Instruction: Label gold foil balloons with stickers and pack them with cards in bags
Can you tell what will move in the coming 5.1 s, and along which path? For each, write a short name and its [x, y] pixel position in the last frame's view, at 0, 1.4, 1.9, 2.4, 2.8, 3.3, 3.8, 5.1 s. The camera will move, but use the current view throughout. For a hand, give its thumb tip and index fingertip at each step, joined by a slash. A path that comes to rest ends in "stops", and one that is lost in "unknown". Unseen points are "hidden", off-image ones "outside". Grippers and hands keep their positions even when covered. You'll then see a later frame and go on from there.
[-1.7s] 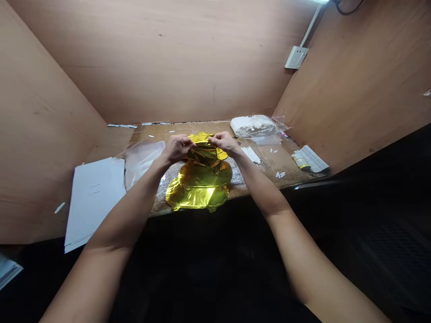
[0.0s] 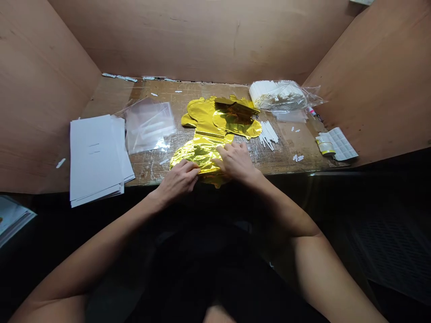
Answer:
gold foil balloon: [210, 172] [204, 157] [200, 182] [201, 176] [192, 173] [169, 163] hidden hidden
white printed folding card: [96, 156] [96, 156] [96, 156] [96, 156] [89, 151] [135, 134] [211, 181] [205, 157]
left hand: [199, 174]/[201, 176] [202, 170]/[193, 155] [185, 178]/[187, 181] [152, 160]/[150, 154] [79, 160]/[66, 159] [130, 151]/[141, 153] [199, 167]/[197, 172] [200, 145]/[196, 142]
right hand: [212, 161]/[217, 155] [202, 163]/[201, 155] [192, 178]/[200, 177] [191, 174]/[197, 177] [183, 168]/[188, 169] [169, 158]/[181, 161] [202, 164]/[211, 157] [228, 161]/[233, 166]

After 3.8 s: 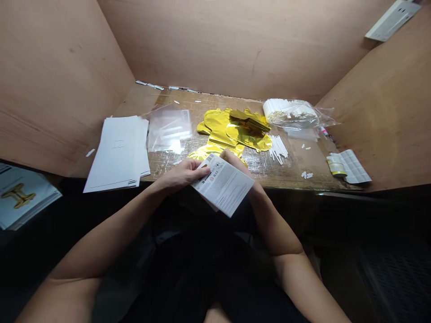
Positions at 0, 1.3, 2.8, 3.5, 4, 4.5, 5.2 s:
white printed folding card: [223, 185] [215, 163] [239, 164] [207, 171] [215, 176] [205, 175] [202, 172]
clear plastic bag: hidden hidden hidden [181, 153] [207, 170] [187, 161] [181, 157]
left hand: [211, 171]/[208, 176] [214, 151]/[210, 148] unknown
right hand: [214, 169]/[222, 163] [239, 169]/[242, 175] [247, 164]/[241, 158] [216, 160]/[214, 168] [224, 169]/[223, 162] [224, 174]/[222, 170] [223, 167]/[217, 164]

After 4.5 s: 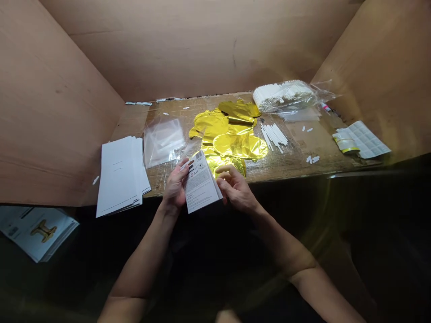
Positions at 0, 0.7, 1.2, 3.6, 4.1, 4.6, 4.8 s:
white printed folding card: [201, 182] [198, 179] [195, 175] hidden [190, 161] [192, 163] [191, 164]
clear plastic bag: [182, 170] [176, 168] hidden hidden [169, 138] [171, 156] [169, 154]
white straw: hidden hidden hidden hidden [282, 143] [255, 152] [219, 164]
left hand: [191, 165]/[189, 160] [191, 167]/[198, 163] [188, 165]/[198, 159] unknown
right hand: [217, 179]/[216, 173] [215, 172]/[210, 169] [199, 172]/[207, 173] outside [285, 148]/[285, 152] [258, 164]/[261, 171] [227, 179]/[233, 184]

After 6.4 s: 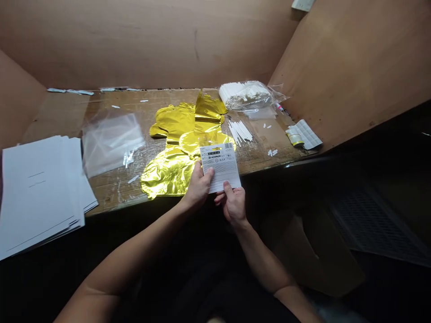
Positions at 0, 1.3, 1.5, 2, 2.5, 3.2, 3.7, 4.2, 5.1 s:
gold foil balloon: [189, 148] [189, 148] [189, 148] [189, 148] [189, 148] [189, 148] [189, 148] [189, 148] [197, 121]
white printed folding card: [220, 168] [220, 151] [221, 151] [222, 151] [221, 152] [220, 160] [227, 157] [88, 107] [60, 105]
clear plastic bag: [220, 170] [220, 153] [221, 152] [222, 153] [221, 153] [220, 160] [227, 157] [88, 107] [60, 105]
right hand: [224, 179]/[218, 190] [222, 169]/[222, 171] [218, 171]/[217, 173] [219, 173]/[217, 175] [217, 173]/[217, 175] [236, 185]/[235, 178] [232, 165]/[238, 164] [237, 146]/[237, 153] [221, 98]/[217, 100]

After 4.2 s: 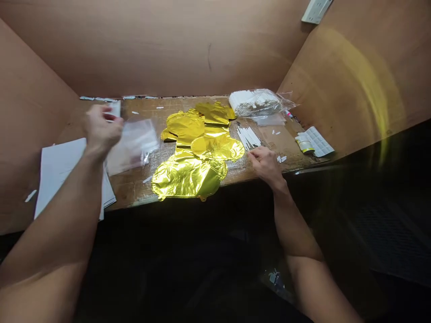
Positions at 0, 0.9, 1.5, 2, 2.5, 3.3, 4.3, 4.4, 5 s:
gold foil balloon: [195, 154] [211, 123] [215, 173] [215, 177] [211, 167] [203, 177] [190, 191] [186, 190] [157, 185]
white printed folding card: [112, 111] [88, 110] stops
white printed folding card: [61, 175] [61, 175] [61, 175] [61, 175] [61, 175] [61, 175] [64, 184] [64, 181] [105, 166]
clear plastic bag: [112, 111] [88, 110] stops
left hand: [139, 119]/[136, 115] [205, 109]/[208, 114] [205, 171]/[203, 178] [205, 180]/[206, 181] [211, 170]/[209, 171] [206, 184]/[204, 176] [62, 187]/[45, 192] [58, 188]/[41, 189] [123, 173]/[142, 168]
right hand: [246, 151]/[246, 157] [233, 105]/[229, 106] [224, 166]/[223, 169] [221, 172]/[223, 170] [217, 164]/[218, 166] [212, 176]/[210, 166] [186, 183]/[187, 183] [182, 183]/[184, 183] [159, 173]/[172, 180]

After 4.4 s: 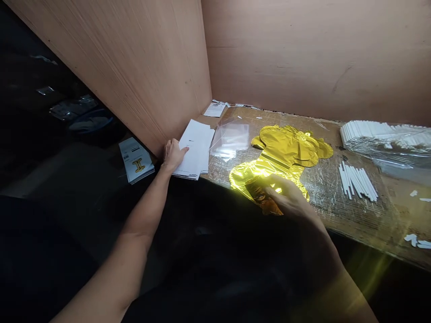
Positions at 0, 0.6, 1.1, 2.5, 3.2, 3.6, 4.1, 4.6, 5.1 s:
gold foil balloon: [265, 195] [247, 177] hidden hidden hidden hidden hidden hidden hidden
white printed folding card: [194, 146] [244, 150] [283, 204] [278, 176] [304, 192] [295, 163] [319, 191] [284, 214] [296, 195]
clear plastic bag: [232, 138] [232, 138] [232, 138] [232, 138] [230, 132] [254, 151] [256, 171] [256, 187] [283, 196]
left hand: [186, 148]/[181, 146] [232, 158]/[239, 159] [272, 185]/[264, 186] [276, 168]/[268, 161] [233, 127]/[225, 123] [261, 149]/[250, 142] [274, 161]/[265, 163] [267, 170]/[271, 169] [289, 180]/[285, 179]
right hand: [263, 187]/[262, 187] [252, 169]/[257, 180] [282, 189]/[283, 192] [289, 173]/[290, 184] [314, 194]/[302, 191] [302, 166]/[292, 166] [321, 183]/[306, 184] [292, 207]/[286, 213] [299, 210]/[296, 207]

